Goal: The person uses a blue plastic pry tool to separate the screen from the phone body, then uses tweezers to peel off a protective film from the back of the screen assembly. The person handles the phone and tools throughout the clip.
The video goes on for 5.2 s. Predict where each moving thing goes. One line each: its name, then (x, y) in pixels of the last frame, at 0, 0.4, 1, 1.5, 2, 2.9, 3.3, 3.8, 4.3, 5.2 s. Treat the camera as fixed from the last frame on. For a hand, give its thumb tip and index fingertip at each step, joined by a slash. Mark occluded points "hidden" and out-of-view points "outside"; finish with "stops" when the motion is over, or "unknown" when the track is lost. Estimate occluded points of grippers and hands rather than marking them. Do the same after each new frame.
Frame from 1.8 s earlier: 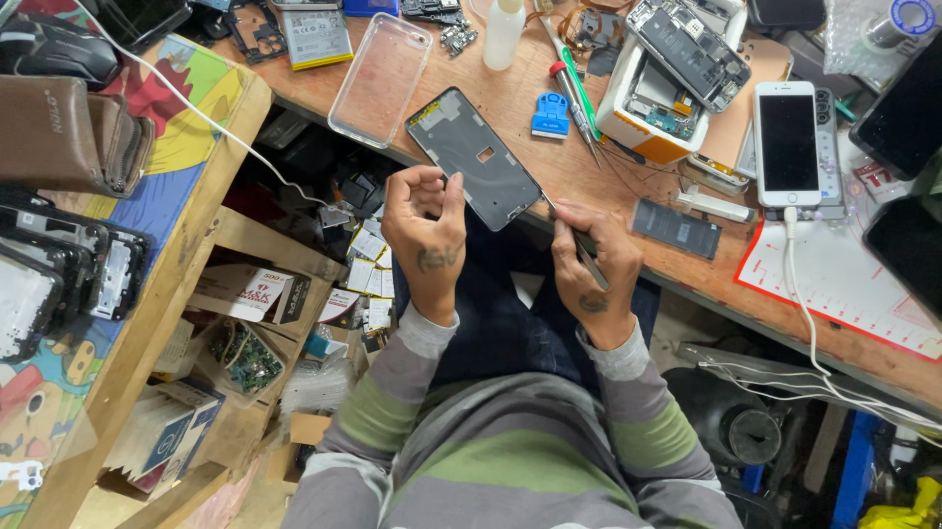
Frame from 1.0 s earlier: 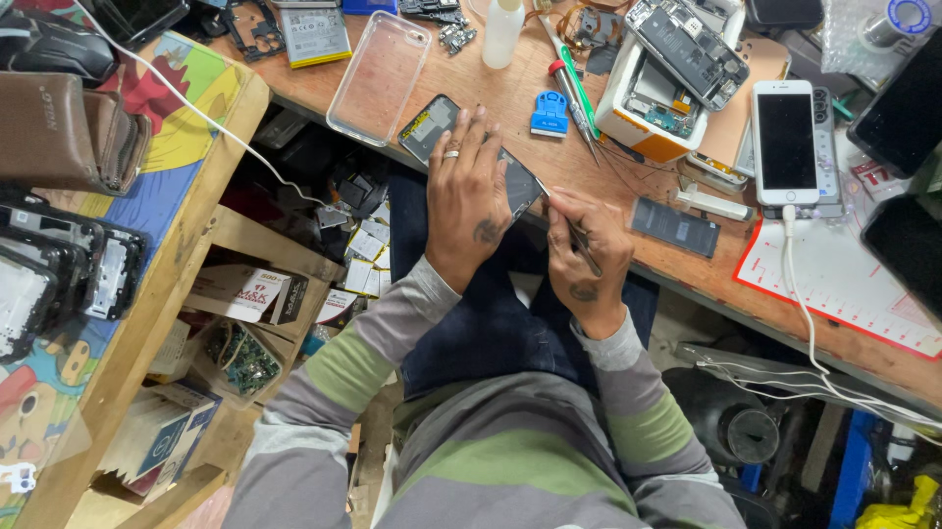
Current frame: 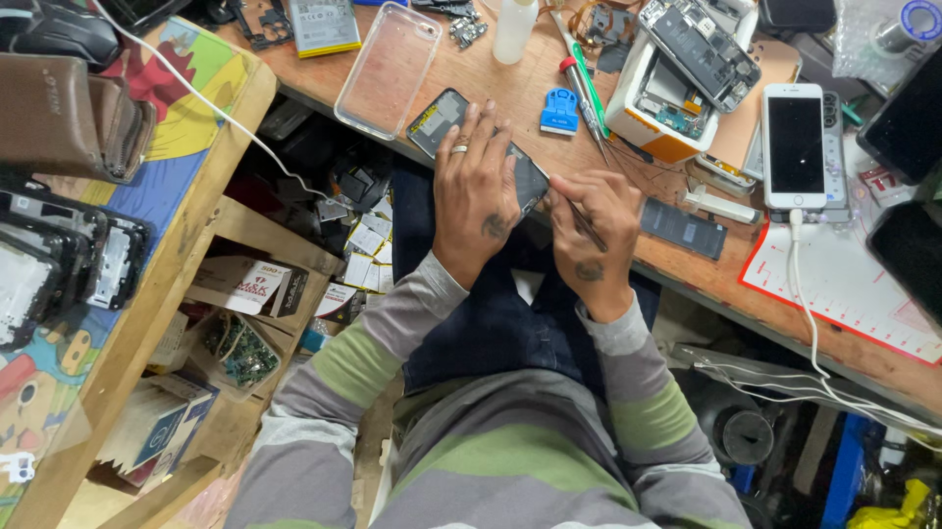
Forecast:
metal tweezers: (573, 210) (587, 220) (572, 199) (559, 187) (590, 220) (579, 219) (574, 210) (565, 197) (579, 200) (583, 196)
left hand: (512, 158)/(506, 122) (509, 157)/(505, 123) (507, 157)/(505, 120) (508, 159)/(474, 88) (509, 157)/(482, 94) (510, 156)/(487, 97) (510, 155)/(487, 98) (511, 156)/(492, 100) (521, 149)/(519, 135) (532, 140)/(526, 132)
right hand: (552, 189)/(554, 179) (562, 201)/(565, 189) (547, 185)/(549, 171) (532, 173)/(534, 157) (565, 204)/(569, 192) (559, 196)/(561, 189) (556, 196)/(558, 184) (548, 185)/(549, 171) (565, 188)/(565, 173) (566, 183)/(564, 170)

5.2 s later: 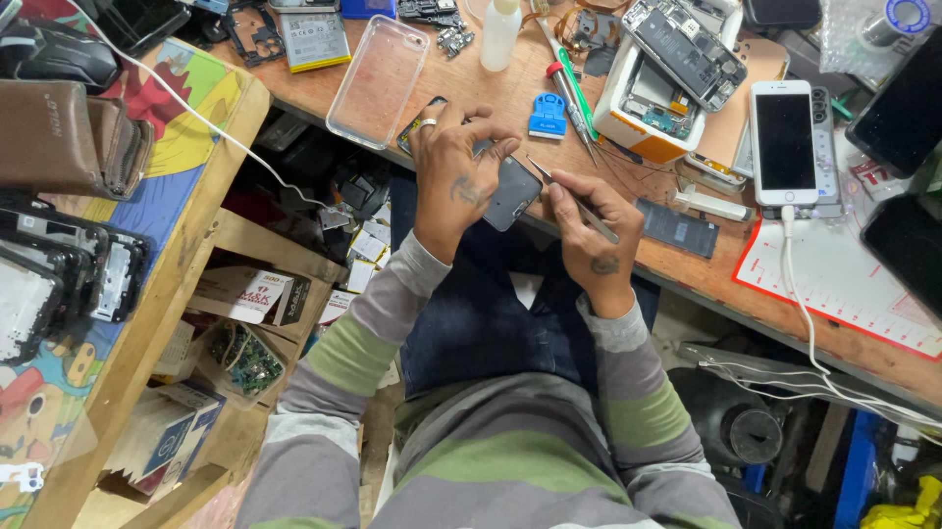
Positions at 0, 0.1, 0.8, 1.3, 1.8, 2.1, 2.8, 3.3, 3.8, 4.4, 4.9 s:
metal tweezers: (573, 200) (568, 199) (577, 199) (580, 201) (581, 203) (570, 211) (564, 223) (564, 224) (540, 195) (543, 189) (539, 182)
left hand: (520, 146)/(514, 138) (523, 152)/(520, 139) (511, 126)/(494, 136) (445, 146)/(437, 153) (385, 242)/(372, 229) (473, 155)/(475, 141) (497, 143)/(493, 132) (497, 145)/(493, 133) (495, 140)/(493, 130) stops
right hand: (555, 188)/(553, 175) (551, 186)/(551, 174) (564, 184)/(560, 173) (564, 189)/(564, 175) (565, 190)/(565, 176) (556, 196)/(553, 183) (550, 199)/(549, 190) (549, 198)/(548, 189) (526, 177)/(525, 168) stops

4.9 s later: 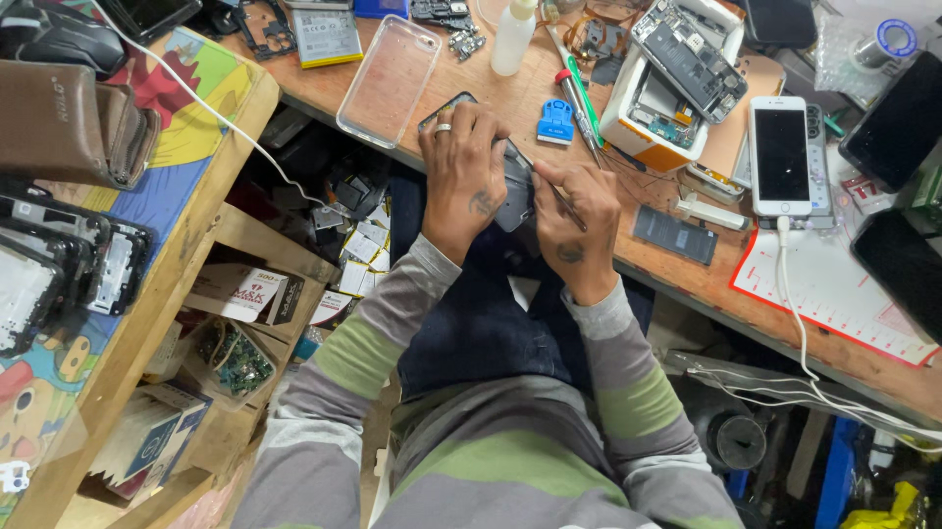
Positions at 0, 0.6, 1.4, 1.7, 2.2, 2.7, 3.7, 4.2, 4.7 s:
metal tweezers: (552, 187) (552, 182) (580, 218) (583, 218) (585, 221) stops
left hand: (504, 144)/(503, 128) (504, 146)/(500, 104) (502, 148)/(496, 106) (505, 148)/(504, 118) (511, 153)/(501, 118) (506, 154)/(500, 115) (491, 151)/(470, 105) (473, 130)/(463, 90) (501, 157)/(494, 128)
right hand: (537, 178)/(540, 168) (533, 174)/(537, 160) (556, 202)/(558, 190) (563, 205)/(566, 189) stops

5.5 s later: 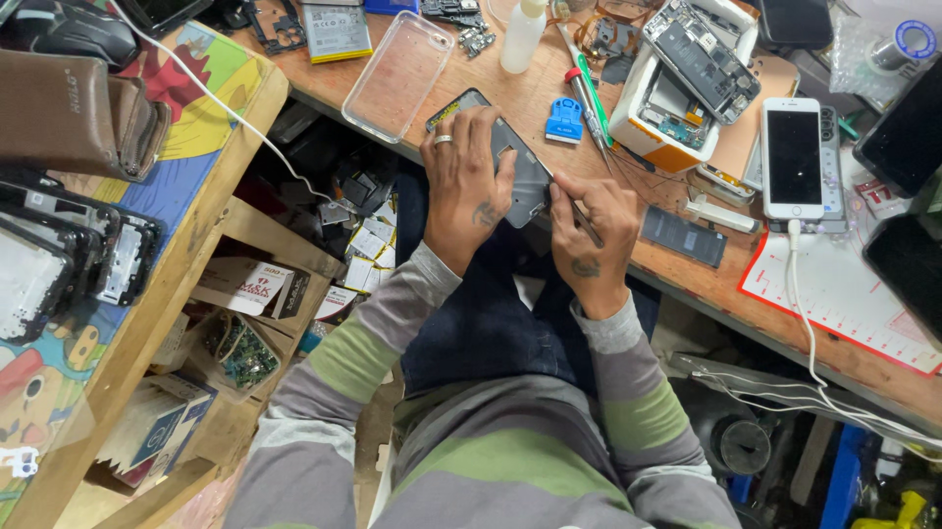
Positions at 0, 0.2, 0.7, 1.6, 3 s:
metal tweezers: (573, 207) (553, 179) (570, 192) (583, 201) (549, 162)
right hand: (554, 187)/(558, 176) (536, 167)/(539, 156) (547, 175)/(550, 164) (559, 182)/(560, 170) (532, 150)/(534, 140)

